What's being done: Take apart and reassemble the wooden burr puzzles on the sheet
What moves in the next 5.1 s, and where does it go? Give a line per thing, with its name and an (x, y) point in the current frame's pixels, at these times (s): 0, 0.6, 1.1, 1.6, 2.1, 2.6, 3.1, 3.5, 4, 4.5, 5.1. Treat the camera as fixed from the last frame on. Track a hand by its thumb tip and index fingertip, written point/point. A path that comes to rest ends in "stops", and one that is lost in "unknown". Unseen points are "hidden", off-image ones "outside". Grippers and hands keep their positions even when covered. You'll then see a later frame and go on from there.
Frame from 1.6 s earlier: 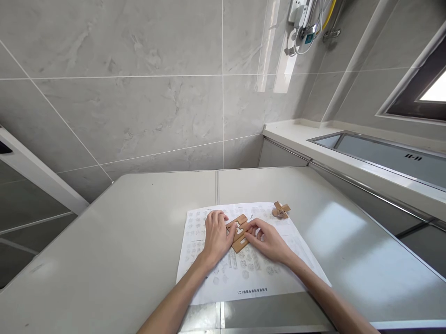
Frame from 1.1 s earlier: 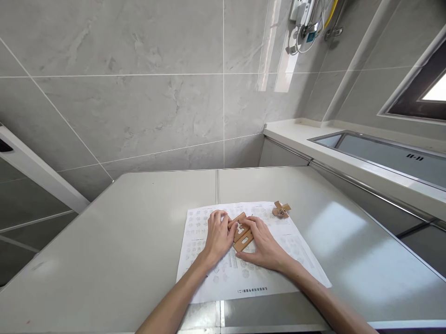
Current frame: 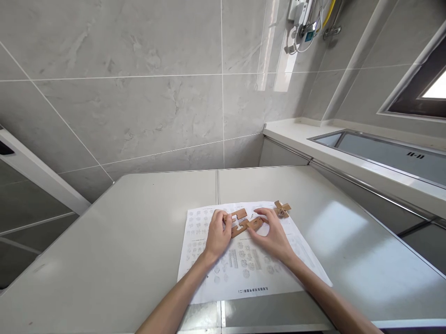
flat notched wooden puzzle piece: (238, 215) (246, 223) (246, 225) (244, 225) (243, 224) (243, 225) (244, 226) (246, 226) (247, 226) (247, 226) (248, 229)
flat slotted wooden puzzle piece: (255, 225) (264, 214) (262, 216) (256, 219) (254, 219) (255, 220) (254, 221) (255, 222) (253, 223) (252, 224) (249, 226)
left hand: (230, 214)/(231, 222) (242, 220)/(249, 230) (242, 221)/(250, 232) (239, 220)/(236, 235) (239, 221)/(234, 233) (240, 222)/(235, 233) (242, 222)/(238, 233) (243, 222)/(238, 233) (243, 222)/(239, 233) (244, 222)/(243, 234) (244, 224)/(246, 235)
right hand: (251, 227)/(254, 213) (272, 211)/(267, 205) (269, 219)/(265, 204) (259, 232)/(260, 209) (255, 230)/(254, 210) (258, 235)/(254, 211) (257, 238)/(254, 213) (257, 240)/(254, 215) (256, 241)/(253, 217) (254, 242)/(251, 216) (252, 241)/(248, 218)

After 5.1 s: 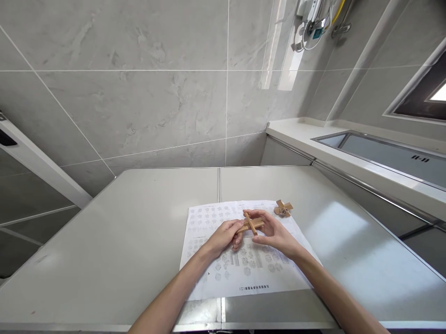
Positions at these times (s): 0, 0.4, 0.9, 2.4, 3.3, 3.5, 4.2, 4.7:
flat notched wooden puzzle piece: (249, 226) (249, 228) (249, 228) (248, 228) (227, 205) (225, 206) (227, 209) (233, 214)
flat slotted wooden puzzle piece: (251, 224) (252, 224) (252, 224) (253, 225) (227, 201) (225, 202) (227, 205) (235, 210)
flat wooden puzzle piece with side notch: hidden hidden hidden hidden (241, 227) (240, 229) (247, 223) (256, 206)
left hand: (245, 221)/(248, 233) (247, 223)/(247, 234) (248, 224)/(244, 235) (248, 223)/(244, 235) (229, 206)/(229, 213) (227, 205)/(228, 210) (227, 207)/(228, 212) (233, 210)/(239, 217)
right hand: (253, 239)/(250, 215) (256, 239)/(251, 216) (258, 239)/(251, 217) (259, 240)/(251, 217) (250, 229)/(246, 217) (248, 233)/(242, 224) (251, 223)/(252, 226) (262, 213)/(258, 214)

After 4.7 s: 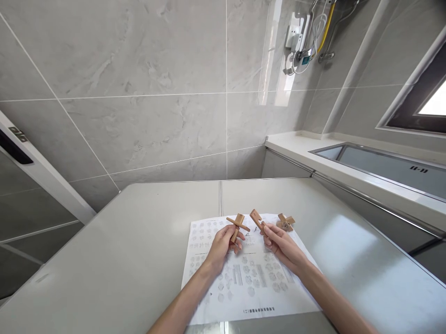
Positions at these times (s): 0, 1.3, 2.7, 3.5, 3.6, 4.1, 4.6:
flat notched wooden puzzle piece: (236, 229) (243, 234) (251, 240) (252, 242) (252, 241) (250, 243) (251, 232)
flat slotted wooden puzzle piece: (238, 225) (240, 229) (250, 237) (251, 241) (250, 240) (249, 243) hidden
flat wooden puzzle piece with side notch: (259, 221) (253, 233) (250, 236) (250, 239) (250, 238) (248, 241) (250, 233)
left hand: (237, 225)/(242, 232) (243, 230)/(244, 244) (261, 255)/(258, 259) (261, 263)/(251, 262) (261, 265)/(250, 261) (257, 269)/(247, 262) (252, 243)/(253, 249)
right hand: (265, 227)/(261, 228) (259, 237)/(257, 238) (258, 239)/(256, 240) (259, 240)/(258, 245) (259, 240)/(258, 244) (257, 243)/(257, 247) (256, 237)/(253, 239)

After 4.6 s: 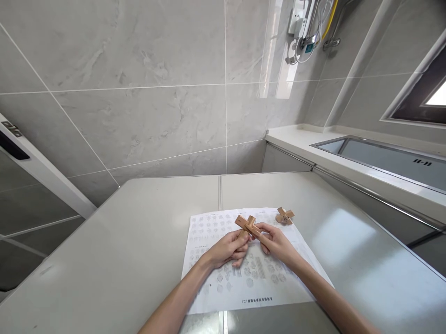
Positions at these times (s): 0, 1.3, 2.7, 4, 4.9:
flat notched wooden puzzle piece: (249, 225) (248, 224) (269, 213) stops
flat wooden puzzle piece with side notch: (248, 226) (248, 224) (268, 212) stops
left hand: (250, 236)/(251, 242) (240, 223)/(248, 239) (244, 231)/(241, 238) stops
right hand: (254, 231)/(251, 233) (255, 229)/(254, 240) (257, 225)/(260, 235) stops

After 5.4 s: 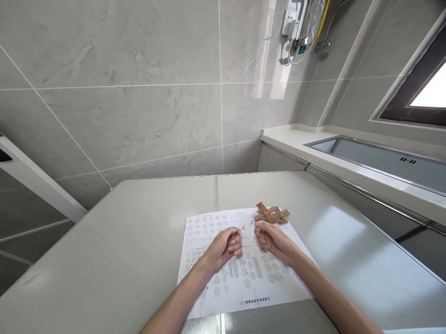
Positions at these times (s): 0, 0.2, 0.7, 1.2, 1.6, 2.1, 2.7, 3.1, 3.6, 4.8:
chunky light wooden burr puzzle: (282, 216) (282, 216) (282, 216) (281, 214) (282, 214) (262, 217) (249, 239) (248, 240) (251, 244) (247, 240)
left hand: (240, 230)/(237, 238) (240, 231)/(236, 239) (241, 231)/(235, 240) (242, 231)/(233, 241) (242, 231)/(235, 241) (247, 233)/(248, 235) (258, 257)/(256, 237) (258, 262)/(254, 235) (260, 268)/(261, 237) (260, 260)/(252, 237)
right hand: (256, 224)/(261, 232) (257, 221)/(262, 231) (280, 208)/(288, 229) (281, 212)/(284, 220) (281, 213)/(283, 219) (266, 222)/(270, 243) (253, 247)/(255, 258) (249, 250)/(258, 262) (255, 255)/(256, 264) (250, 249)/(257, 262)

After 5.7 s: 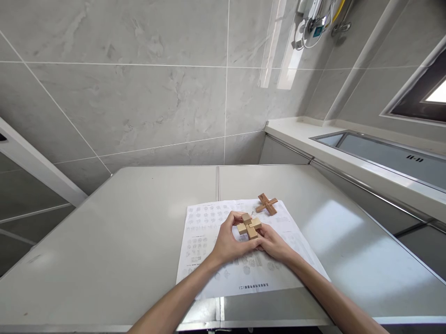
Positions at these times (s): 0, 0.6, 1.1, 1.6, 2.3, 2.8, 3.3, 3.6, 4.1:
chunky light wooden burr puzzle: (249, 226) (242, 218) (250, 225) (237, 217) (239, 217) (243, 218) (244, 220) (248, 222) (252, 228)
left hand: (261, 241)/(249, 223) (253, 227)/(246, 216) (261, 242)/(257, 216) (238, 214)/(240, 207) (245, 219)/(245, 211) (252, 230)/(251, 214) (254, 231)/(250, 221) (252, 235)/(254, 220) (259, 249)/(259, 226)
right hand: (250, 237)/(251, 237) (248, 234)/(239, 217) (260, 219)/(242, 220) (241, 238)/(240, 218) (246, 225)/(243, 215) (250, 222)/(243, 223) (252, 222)/(248, 234) (256, 221)/(254, 237) (260, 223)/(267, 238)

